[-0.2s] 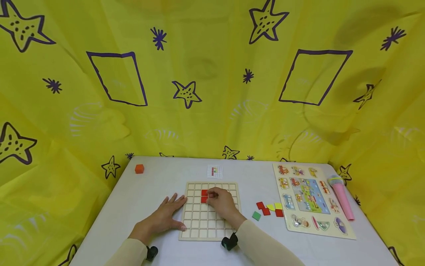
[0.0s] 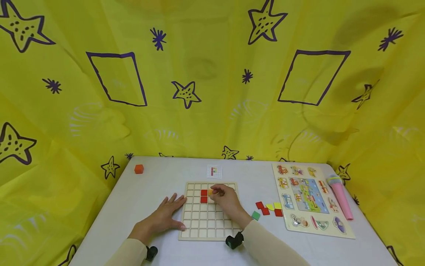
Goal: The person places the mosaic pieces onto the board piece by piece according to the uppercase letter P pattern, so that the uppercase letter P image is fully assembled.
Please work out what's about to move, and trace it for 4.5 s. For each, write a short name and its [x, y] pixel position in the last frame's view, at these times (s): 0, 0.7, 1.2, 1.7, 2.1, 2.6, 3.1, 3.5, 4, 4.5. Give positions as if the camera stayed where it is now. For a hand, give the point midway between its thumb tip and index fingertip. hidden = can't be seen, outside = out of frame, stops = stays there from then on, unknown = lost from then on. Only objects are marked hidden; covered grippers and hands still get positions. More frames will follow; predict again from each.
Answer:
red square tile: [265, 211] [266, 212] [266, 213] [266, 216] [262, 216] [261, 212] [257, 201] [249, 196] [237, 193] [217, 196]
right hand: [214, 193] [260, 203] [268, 213] [268, 216] [266, 217] [265, 214] [261, 202] [253, 197] [240, 194] [221, 197]

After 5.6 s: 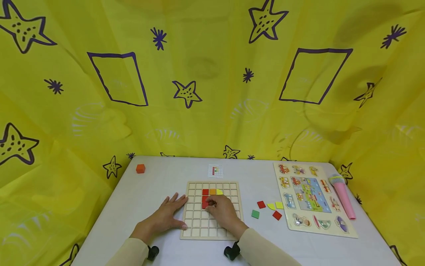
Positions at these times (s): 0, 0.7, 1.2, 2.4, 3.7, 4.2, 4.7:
red square tile: [261, 205] [261, 205] [261, 205] hidden [262, 205] [260, 201] [259, 191]
right hand: [208, 207] [208, 207] [208, 207] [242, 191] [264, 205] [264, 202] [263, 192]

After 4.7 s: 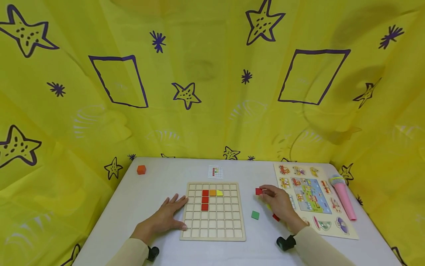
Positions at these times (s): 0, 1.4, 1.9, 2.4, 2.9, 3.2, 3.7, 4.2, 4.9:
red square tile: [259, 191] [214, 202] [206, 210] stops
right hand: [263, 192] [217, 204] [209, 212] [208, 216] [207, 217] [207, 217] [209, 213] [221, 200] [262, 197]

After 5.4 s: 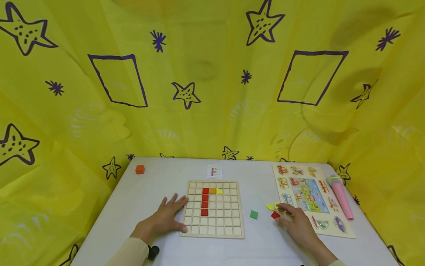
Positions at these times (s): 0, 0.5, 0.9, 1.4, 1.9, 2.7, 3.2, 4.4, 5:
red square tile: [275, 215] [268, 215] [267, 215] [265, 213] [264, 201] [242, 197] [221, 205] [204, 221] [203, 221]
right hand: [279, 213] [271, 217] [272, 217] [271, 215] [270, 203] [247, 199] [225, 207] [207, 222] [207, 222]

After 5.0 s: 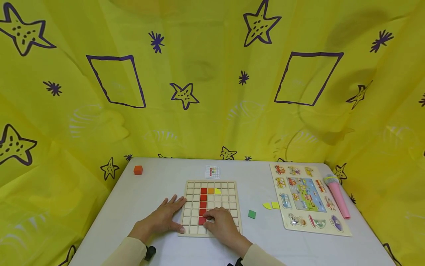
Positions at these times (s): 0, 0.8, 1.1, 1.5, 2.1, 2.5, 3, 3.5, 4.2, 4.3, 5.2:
green square tile: [252, 214] [252, 214] [252, 214] [252, 214] [252, 214] [252, 213] [251, 212] [252, 207] [238, 193] [234, 192] [213, 197]
right hand: [206, 222] [210, 217] [222, 210] [250, 207] [255, 212] [254, 214] [254, 213] [256, 208] [242, 194] [238, 192] [217, 198]

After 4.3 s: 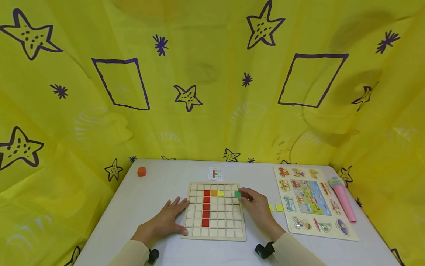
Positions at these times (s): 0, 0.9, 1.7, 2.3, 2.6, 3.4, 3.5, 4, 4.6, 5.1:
green square tile: [238, 194] [216, 199] [214, 206] stops
yellow curved tile: [272, 208] [272, 208] [272, 208] [272, 208] [272, 208] [272, 208] [272, 208] [271, 207] [270, 207] [263, 208]
right hand: [242, 195] [220, 200] [218, 208] [217, 208] [218, 208] [228, 199] [232, 198] [258, 200] [273, 207] [266, 206]

